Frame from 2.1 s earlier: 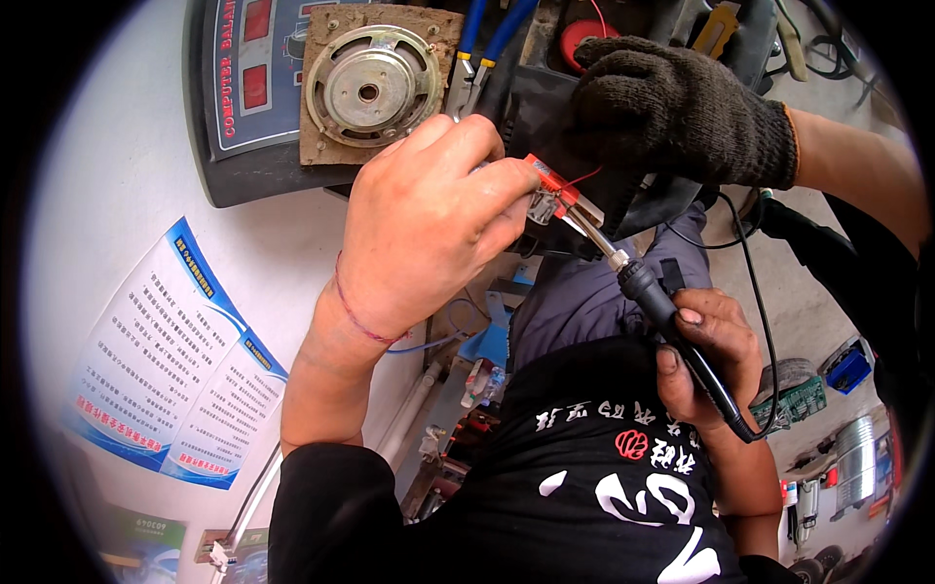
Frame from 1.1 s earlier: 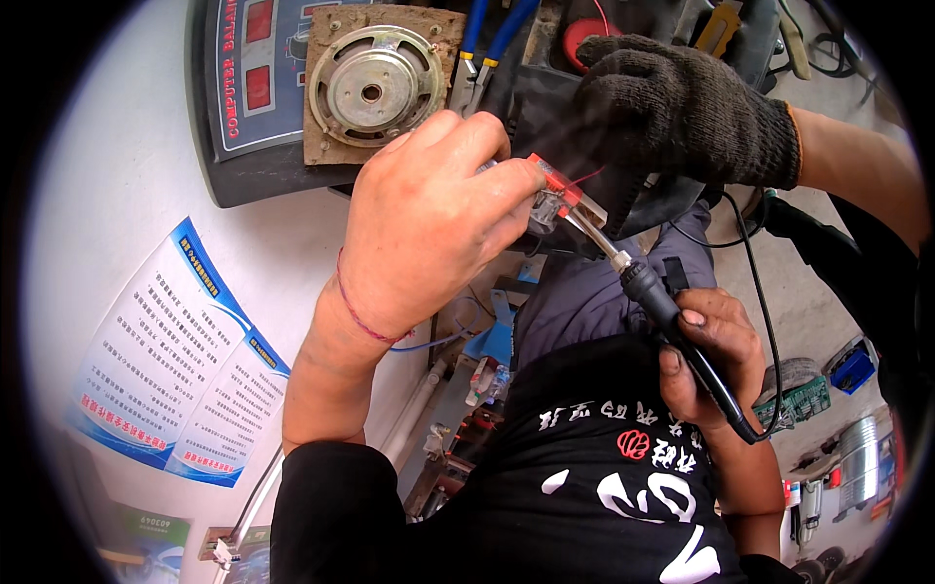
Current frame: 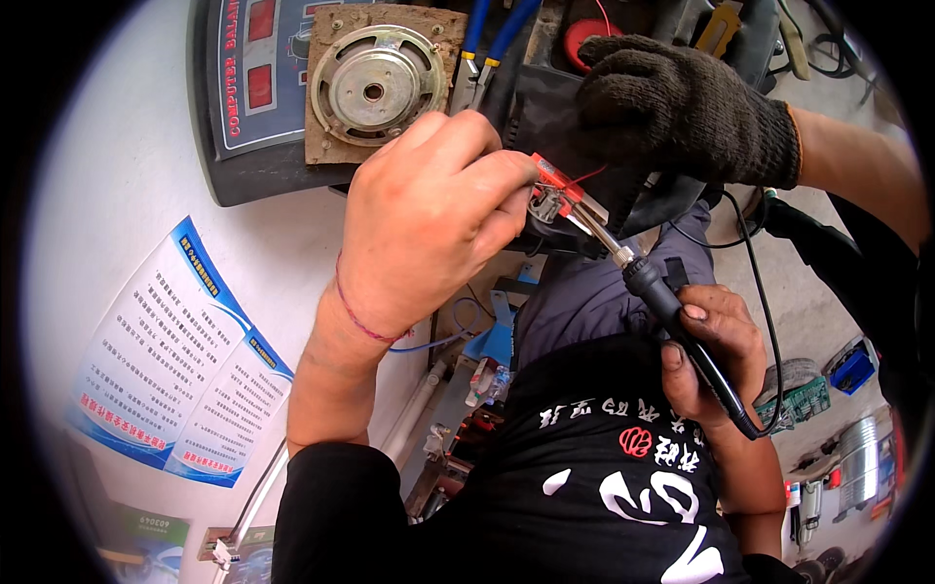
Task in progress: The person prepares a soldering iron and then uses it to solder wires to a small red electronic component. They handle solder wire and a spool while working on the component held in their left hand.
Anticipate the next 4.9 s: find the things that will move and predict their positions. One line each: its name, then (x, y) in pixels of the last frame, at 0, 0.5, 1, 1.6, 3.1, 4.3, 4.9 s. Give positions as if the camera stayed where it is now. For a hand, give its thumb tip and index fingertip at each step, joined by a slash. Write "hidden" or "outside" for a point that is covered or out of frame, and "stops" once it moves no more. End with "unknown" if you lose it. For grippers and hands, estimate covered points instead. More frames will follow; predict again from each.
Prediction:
black-handled soldering iron: (656, 296) (657, 293) (660, 289) (656, 278) (657, 264) (650, 258) (647, 257)
spool of solder wire: hidden (490, 242) (501, 235) (498, 233) (505, 237) (467, 183) (475, 179)
left hand: (503, 186)/(520, 170) (538, 231)/(508, 209) (557, 217)/(521, 192) (546, 207)/(515, 192) (554, 216)/(527, 195) (502, 200)/(512, 184) (504, 202)/(518, 184)
right hand: (660, 335)/(694, 306) (664, 339)/(692, 304) (668, 343)/(693, 299) (668, 335)/(684, 288) (686, 320)/(683, 266) (681, 311)/(677, 259) (677, 310)/(672, 259)

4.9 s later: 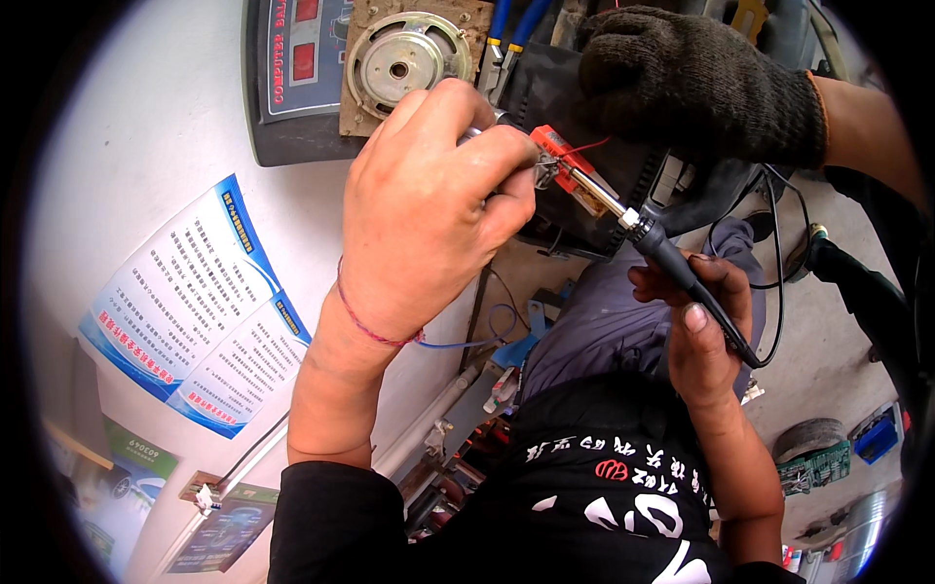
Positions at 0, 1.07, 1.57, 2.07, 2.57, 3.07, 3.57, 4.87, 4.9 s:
black-handled soldering iron: (663, 253) hidden (657, 250) (657, 247) (656, 249) (664, 259) (666, 261) (804, 370) (805, 369)
spool of solder wire: (475, 145) (481, 144) (472, 211) (496, 219) (496, 218) (490, 215) (499, 215) (575, 350) (586, 353)
left hand: (505, 172)/(516, 152) (506, 171)/(518, 155) (518, 200)/(506, 187) (537, 186)/(521, 183) (524, 188)/(506, 182) (544, 197)/(519, 184) (545, 195)/(521, 184) (568, 318)/(560, 320) (569, 325)/(561, 328)

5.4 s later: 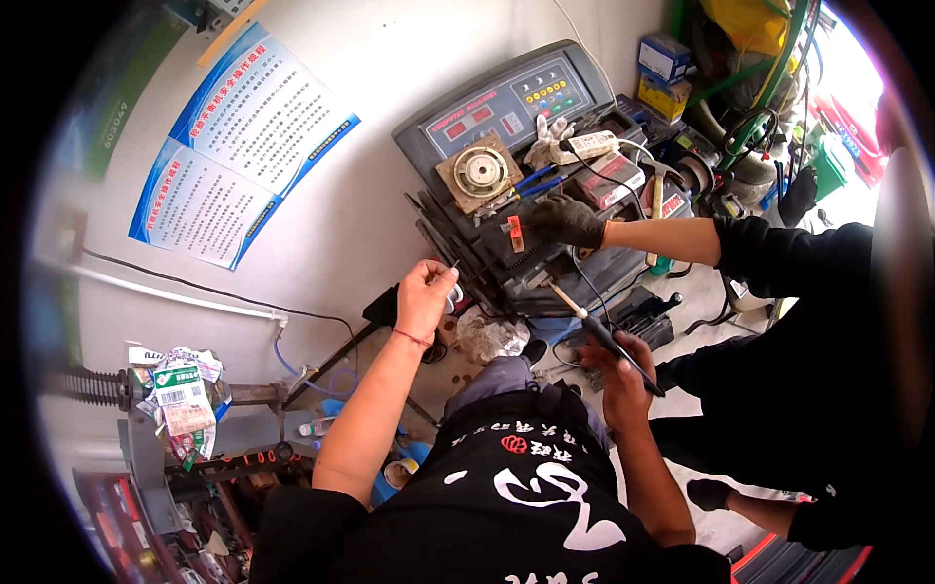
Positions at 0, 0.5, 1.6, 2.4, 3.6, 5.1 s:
black-handled soldering iron: (602, 336) (624, 373) (572, 431) (616, 499) outside (706, 507)
spool of solder wire: (451, 296) (453, 242) (455, 272) (469, 355) (629, 417) (577, 431)
left hand: (455, 271)/(449, 277) (458, 221)/(454, 225) (463, 249)/(462, 253) (485, 333)/(479, 331) (654, 417)/(646, 417) (598, 428)/(594, 423)
right hand: (622, 362)/(616, 335) (629, 436)/(650, 393) (567, 488)/(594, 453) (620, 550)/(635, 514) outside (711, 526)/(723, 523)

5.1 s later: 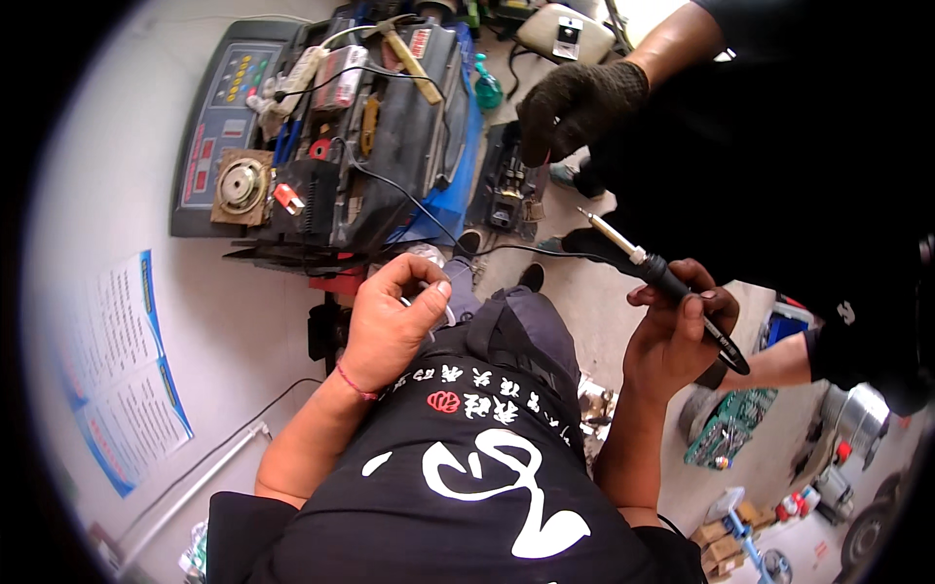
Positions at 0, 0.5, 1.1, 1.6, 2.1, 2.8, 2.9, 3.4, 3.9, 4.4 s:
black-handled soldering iron: (666, 282) (652, 247) (666, 313) (681, 291) (668, 308) (646, 301) (645, 300) (643, 299) (656, 309) (654, 313)
spool of solder wire: (430, 310) (429, 316) (456, 282) (452, 276) (482, 288) (502, 274) (502, 272) (510, 291) (512, 293) (502, 315)
left hand: (448, 289)/(444, 286) (431, 279)/(430, 276) (469, 252)/(462, 253) (464, 246)/(458, 247) (509, 271)/(502, 266) (537, 275)/(528, 267) (537, 275)/(528, 267) (538, 271)/(532, 267) (543, 286)/(533, 281) (517, 299)/(528, 283)
right hand: (691, 303)/(709, 288) (679, 257)/(674, 243) (688, 329)/(693, 304) (704, 309)/(704, 283) (695, 317)/(692, 296) (669, 302)/(671, 290) (669, 302)/(671, 290) (668, 305)/(665, 290) (684, 314)/(674, 296) (686, 317)/(673, 300)

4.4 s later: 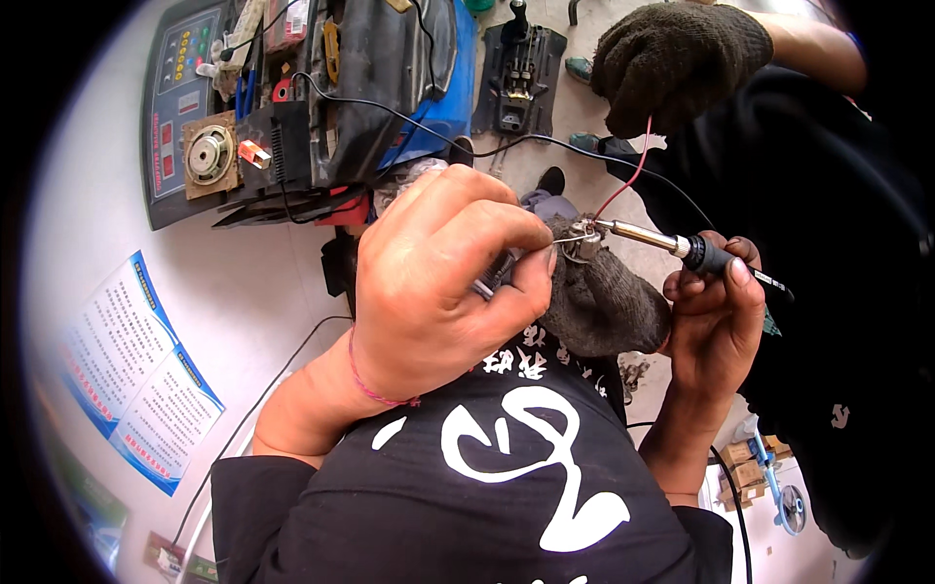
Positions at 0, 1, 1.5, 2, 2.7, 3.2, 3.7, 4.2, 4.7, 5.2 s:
spool of solder wire: (495, 274) (509, 293) hidden hidden hidden (525, 306) (524, 308) (499, 306) (226, 203) hidden
left hand: (518, 247)/(530, 228) (521, 252)/(541, 239) (521, 255)/(550, 241) (529, 256)/(556, 241) (538, 258)/(563, 243) (534, 256)/(559, 242) (530, 260)/(554, 248) (498, 258)/(511, 247) (237, 194)/(235, 195) (254, 164)/(249, 162)

